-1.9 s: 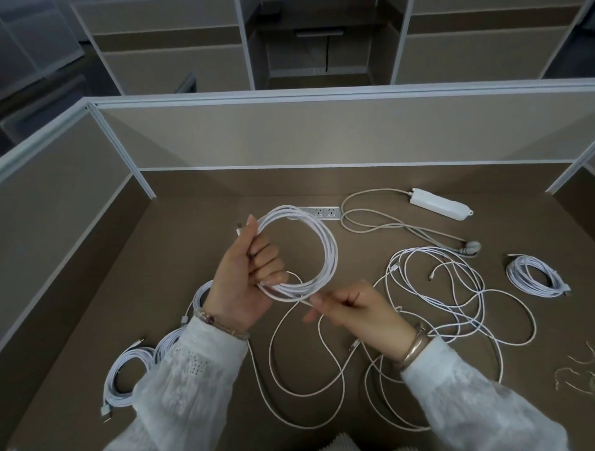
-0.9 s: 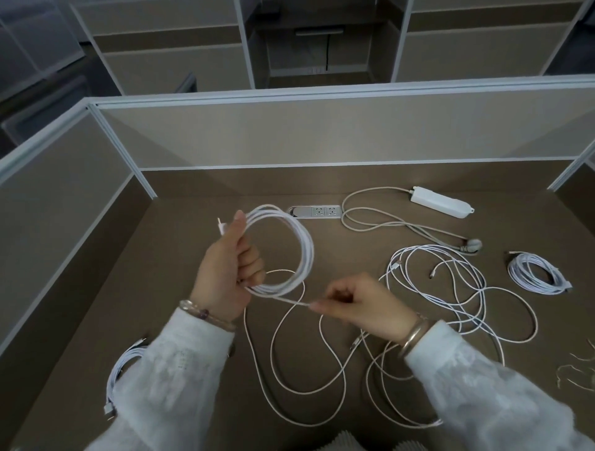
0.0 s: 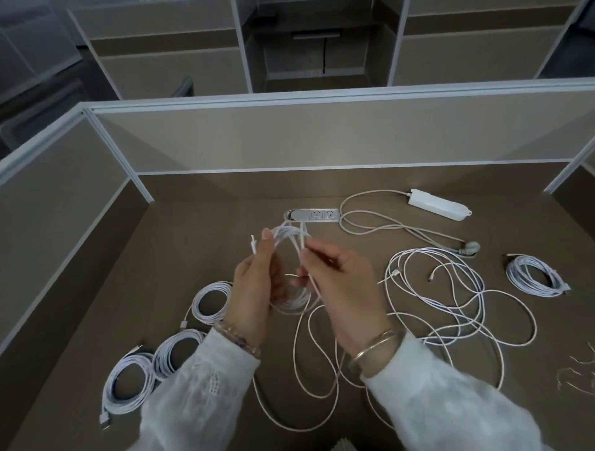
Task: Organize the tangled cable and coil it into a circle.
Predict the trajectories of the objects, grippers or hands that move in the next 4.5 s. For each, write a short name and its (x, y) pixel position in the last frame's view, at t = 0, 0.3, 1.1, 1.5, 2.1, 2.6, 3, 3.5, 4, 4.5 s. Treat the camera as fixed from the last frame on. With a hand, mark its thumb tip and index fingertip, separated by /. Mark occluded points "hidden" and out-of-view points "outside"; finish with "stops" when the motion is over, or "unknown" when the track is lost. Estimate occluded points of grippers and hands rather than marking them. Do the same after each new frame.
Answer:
long white USB cable: (289, 268) (302, 254) (266, 236) (239, 236) (299, 264) (291, 239) (248, 232) (249, 259) (297, 259) (287, 234)
left hand: (275, 228)/(284, 258) (292, 233)/(302, 247) (233, 205)/(223, 225) (212, 204)/(203, 224) (290, 231)/(300, 261) (266, 209)/(254, 240) (222, 206)/(228, 226) (235, 215)/(220, 244) (295, 223)/(315, 250) (248, 204)/(248, 233)
right hand: (300, 254)/(294, 244) (279, 267)/(285, 259) (338, 310)/(350, 331) (387, 278)/(389, 289) (298, 251)/(298, 240) (273, 298)/(287, 293) (338, 298)/(367, 315) (373, 252)/(370, 253) (290, 255)/(300, 240) (292, 296)/(305, 297)

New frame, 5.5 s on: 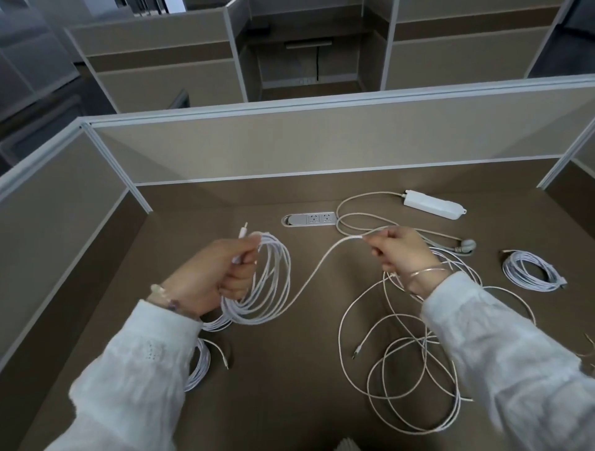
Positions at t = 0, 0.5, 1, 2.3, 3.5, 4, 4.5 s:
long white USB cable: (258, 280) (291, 274) (271, 230) (306, 263) (323, 275) (321, 295) (320, 279)
left hand: (259, 237)/(242, 259) (288, 226)/(293, 258) (234, 196)/(231, 222) (310, 221)/(323, 253) (302, 238)/(279, 264) (311, 243)/(289, 275) (295, 226)/(277, 261)
right hand: (363, 238)/(370, 241) (284, 261)/(283, 251) (297, 296)/(310, 307) (315, 244)/(309, 233) (350, 220)/(360, 259) (332, 238)/(342, 268) (335, 228)/(323, 256)

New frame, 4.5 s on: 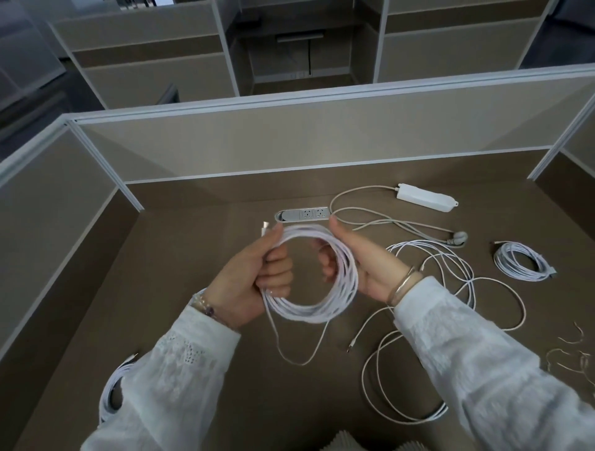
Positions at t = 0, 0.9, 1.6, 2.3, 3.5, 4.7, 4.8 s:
long white USB cable: (311, 274) (245, 215) (235, 258) (286, 252) (299, 266) (279, 257) (287, 262)
left hand: (285, 222)/(267, 257) (196, 175)/(192, 217) (212, 214)/(200, 250) (252, 223)/(274, 251) (264, 218)/(254, 256) (243, 221)/(239, 257) (253, 224)/(244, 260)
right hand: (325, 222)/(313, 251) (289, 319)/(307, 339) (351, 216)/(351, 217) (259, 260)/(286, 259) (310, 249)/(309, 248) (335, 240)/(347, 214) (335, 233)/(341, 204)

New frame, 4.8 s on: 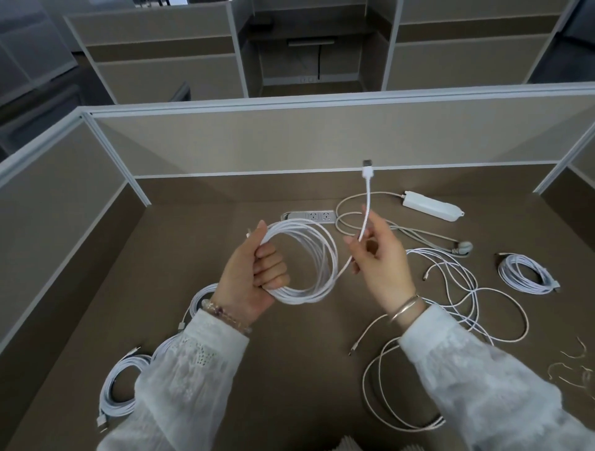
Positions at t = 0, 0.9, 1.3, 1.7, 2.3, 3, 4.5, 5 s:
long white USB cable: (297, 261) (353, 333) (414, 343) (478, 325) (550, 324) (585, 366) (578, 337) (583, 348)
left hand: (267, 223)/(257, 257) (367, 280)/(330, 292) (428, 321)/(409, 300) (476, 312)/(479, 311) (573, 317)/(557, 321) outside (542, 279)/(562, 311) (542, 306)/(574, 326)
right hand: (346, 236)/(354, 207) (365, 300)/(331, 226) (403, 296)/(402, 292) (475, 284)/(472, 287) (539, 304)/(567, 320) (570, 335)/(561, 336) (551, 344)/(550, 338) (555, 362)/(547, 355)

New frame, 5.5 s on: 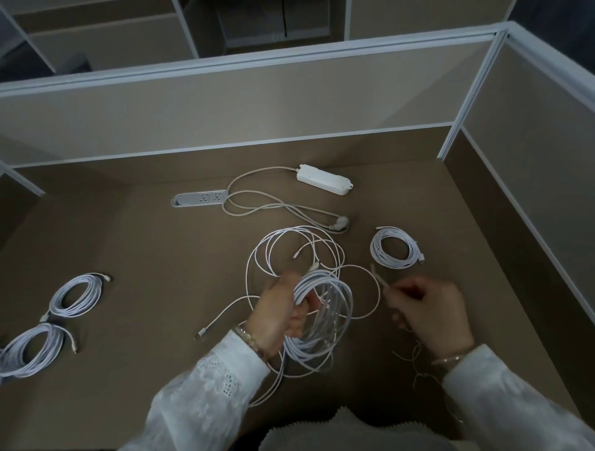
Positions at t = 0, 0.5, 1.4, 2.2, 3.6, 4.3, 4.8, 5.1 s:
long white USB cable: (318, 316) (329, 309) (325, 339) (320, 376) (317, 425) (329, 340) (311, 361) (286, 288)
thin white twist tie: (380, 280) (337, 296) (327, 313) (326, 329) (310, 361) (327, 315) (323, 314) (327, 292)
left hand: (299, 273)/(314, 306) (316, 277)/(320, 315) (326, 299)/(324, 321) (349, 359)/(337, 360) (327, 378)/(316, 396) (350, 338)/(332, 340) (349, 342)/(331, 338) (324, 293)/(323, 292)
right hand: (384, 292)/(386, 297) (334, 304)/(331, 311) (329, 318)/(328, 318) (331, 328)/(322, 321) (323, 356)/(314, 361) (330, 311)/(326, 314) (329, 317)/(323, 318) (326, 298)/(325, 290)

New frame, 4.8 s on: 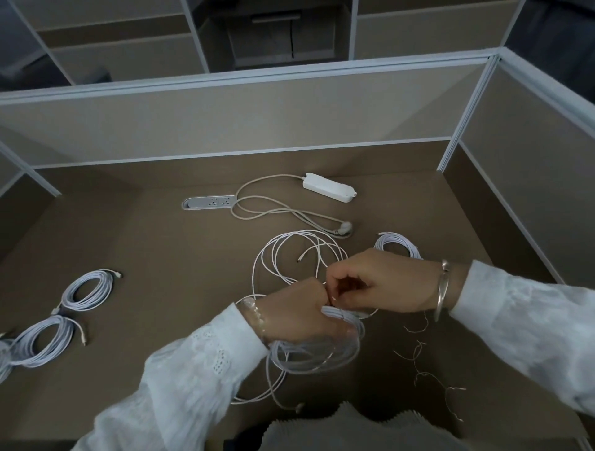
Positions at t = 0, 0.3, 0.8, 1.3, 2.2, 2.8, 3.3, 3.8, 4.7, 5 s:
long white USB cable: (319, 341) (296, 277) (334, 302) (333, 313) (332, 281) (322, 318) (347, 294) (336, 310) (366, 326) (345, 318)
thin white twist tie: (331, 299) (334, 281) (337, 287) (342, 298) (369, 265) (381, 297) (391, 324) (335, 358) (355, 367) (332, 351)
left hand: (355, 326)/(337, 324) (332, 281)/(330, 282) (355, 298)/(335, 302) (354, 316)/(353, 255) (322, 281)/(319, 271) (338, 300)/(335, 296) (327, 317)/(331, 302) (324, 290)/(326, 298) (364, 264)/(350, 300) (343, 270)/(342, 296)
right hand: (336, 301)/(332, 301) (334, 286)/(332, 278) (343, 286)/(332, 273) (339, 302)/(334, 289) (364, 264)/(351, 274) (334, 308)/(323, 257) (353, 262)/(347, 273) (343, 296)/(344, 279) (361, 295)/(364, 301) (400, 299)/(400, 296)

